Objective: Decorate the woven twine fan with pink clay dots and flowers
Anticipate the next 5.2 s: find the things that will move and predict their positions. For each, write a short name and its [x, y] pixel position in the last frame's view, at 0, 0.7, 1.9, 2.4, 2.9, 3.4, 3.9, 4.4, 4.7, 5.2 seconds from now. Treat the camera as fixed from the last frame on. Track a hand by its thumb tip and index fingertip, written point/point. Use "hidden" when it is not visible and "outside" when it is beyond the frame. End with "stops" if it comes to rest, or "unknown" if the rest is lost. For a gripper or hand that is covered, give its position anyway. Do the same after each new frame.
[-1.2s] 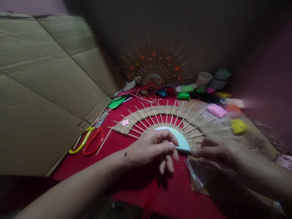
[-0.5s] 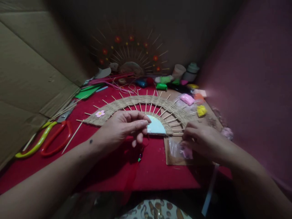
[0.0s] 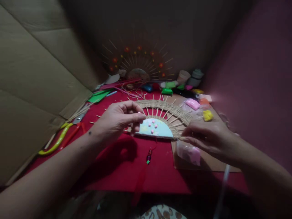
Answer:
pink clay dot: [139, 113] [143, 124] [135, 106] [123, 108] [122, 108] [121, 108] [124, 110] stops
pink clay dot: [152, 131] [152, 131] [152, 131] [152, 131] [152, 131] [152, 131] [152, 131] [150, 131] [132, 108] [127, 110]
left hand: [149, 117]/[143, 117] [148, 128]/[144, 127] [121, 106]/[124, 104] stops
right hand: [183, 138]/[184, 141] [139, 124]/[145, 131] [132, 107]/[136, 108] [126, 109]/[124, 113] unknown

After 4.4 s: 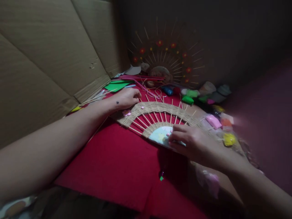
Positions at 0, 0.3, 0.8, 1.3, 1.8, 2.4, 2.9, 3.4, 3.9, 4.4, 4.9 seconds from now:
pink clay dot: [168, 141] [154, 109] [144, 108] [144, 108] [145, 107] [144, 108] hidden hidden hidden hidden [145, 108]
left hand: [138, 101]/[141, 99] [139, 101]/[141, 100] [138, 101]/[141, 100] [138, 101]/[140, 100] [139, 100]/[141, 100] [139, 102]/[141, 101] [146, 105]/[142, 103] [146, 107]/[142, 104] [145, 107]/[143, 101] [145, 106]/[145, 108] [145, 105]/[145, 106]
right hand: [172, 141]/[172, 145] [156, 110]/[154, 112] [146, 107]/[144, 109] [146, 108]/[144, 109] [147, 107]/[145, 107] [147, 107]/[145, 109] [147, 108]/[145, 108] [164, 107]/[162, 107] [180, 130]/[179, 132] [180, 132]/[179, 134] [178, 137]/[176, 140]

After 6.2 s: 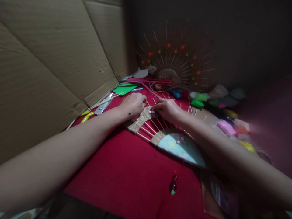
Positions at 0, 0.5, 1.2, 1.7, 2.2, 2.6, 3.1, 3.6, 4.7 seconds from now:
pink clay dot: [182, 139] [182, 139] [181, 136] [152, 105] [149, 109] stops
pink clay dot: [178, 142] [178, 142] [178, 142] [178, 142] [178, 142] [178, 142] [178, 142] [179, 140] [148, 109]
right hand: [155, 109]/[150, 112] [157, 108]/[150, 108] [183, 136]/[181, 139] [154, 106]/[152, 107] [150, 109]/[149, 109] [152, 108]/[149, 109] [157, 105]/[153, 107] [183, 118]/[183, 121] [179, 125]/[177, 128]

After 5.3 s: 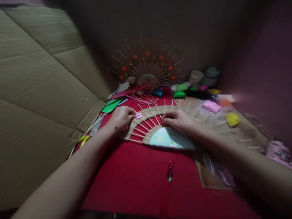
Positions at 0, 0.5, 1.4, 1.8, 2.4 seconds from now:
left hand: [137, 116]/[137, 117] [138, 117]/[137, 117] [136, 117]/[138, 118] [136, 117]/[138, 118] [127, 115]/[129, 116]
right hand: [164, 121]/[162, 124] [163, 121]/[161, 124] [145, 117]/[138, 117] [145, 117]/[140, 119] [140, 140]/[143, 132]

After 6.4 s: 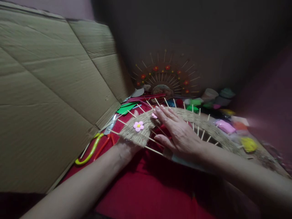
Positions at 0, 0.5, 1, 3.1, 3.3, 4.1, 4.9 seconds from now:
left hand: [138, 114]/[157, 109] [140, 112]/[158, 111] [140, 113]/[159, 112] [144, 117]/[154, 107] [143, 117]/[155, 108] [144, 116]/[157, 114] [144, 114]/[159, 114]
right hand: [156, 136]/[154, 111] [159, 136]/[158, 112] [158, 135]/[159, 113] [153, 136]/[152, 111] [153, 138]/[151, 114] [155, 140]/[153, 116] [158, 141]/[161, 112]

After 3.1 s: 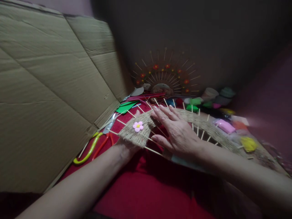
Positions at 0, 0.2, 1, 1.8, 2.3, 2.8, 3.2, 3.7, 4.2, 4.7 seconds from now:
woven twine fan: [186, 134] [187, 135] [187, 136] [188, 136] [183, 133] [193, 139] stops
bag of yellow clay: [248, 144] [248, 144] [248, 144] [248, 144] [248, 144] [258, 145] [253, 129] [253, 152] [237, 152] [230, 147]
pink clay dot: [153, 116] [153, 116] [153, 116] [153, 116] [154, 117] [155, 128] stops
pink clay dot: [156, 117] [156, 117] [156, 117] [156, 117] [157, 117] [157, 128] stops
pink clay dot: hidden hidden hidden hidden [158, 115] [158, 126] stops
pink clay dot: [155, 114] [155, 114] [155, 114] [155, 114] [155, 114] [157, 125] stops
pink clay dot: [153, 115] [153, 115] [153, 115] [153, 115] [152, 115] [155, 126] stops
left hand: [144, 116]/[154, 106] [143, 116]/[155, 107] [143, 115]/[156, 113] [144, 113]/[159, 113] [134, 113]/[145, 115] [130, 102]/[132, 102] [156, 105]/[157, 102] [218, 138]/[212, 138] [203, 140]/[203, 146] [197, 138]/[199, 138]
right hand: [153, 136]/[152, 110] [153, 137]/[151, 113] [154, 139]/[153, 115] [157, 140]/[160, 111] [161, 133]/[162, 107] [235, 132]/[239, 127] [246, 124]/[240, 116] [232, 138]/[220, 123] [218, 147]/[216, 129] [209, 144]/[207, 122]

